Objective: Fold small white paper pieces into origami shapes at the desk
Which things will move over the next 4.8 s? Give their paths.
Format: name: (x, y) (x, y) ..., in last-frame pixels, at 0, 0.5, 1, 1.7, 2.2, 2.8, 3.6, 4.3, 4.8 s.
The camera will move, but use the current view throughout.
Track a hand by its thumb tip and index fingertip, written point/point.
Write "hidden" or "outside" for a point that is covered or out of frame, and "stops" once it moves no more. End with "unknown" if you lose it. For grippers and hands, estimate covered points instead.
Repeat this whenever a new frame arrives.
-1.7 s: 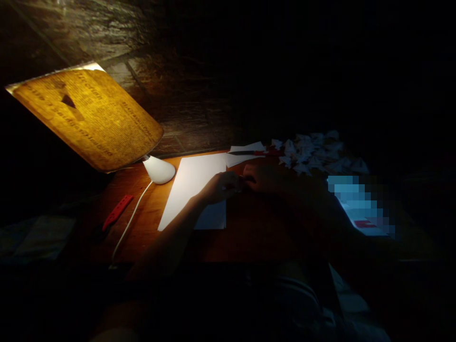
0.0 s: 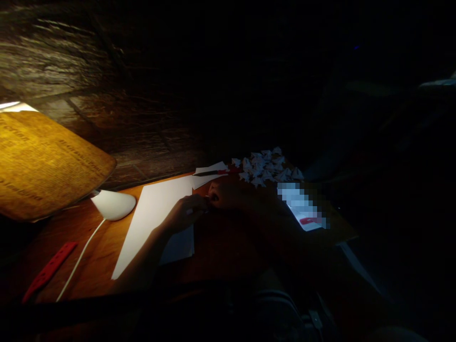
left hand: (204, 210)/(208, 211) (202, 210)/(208, 211) (203, 212)/(210, 209) (200, 211)/(209, 211) (198, 213)/(210, 213) stops

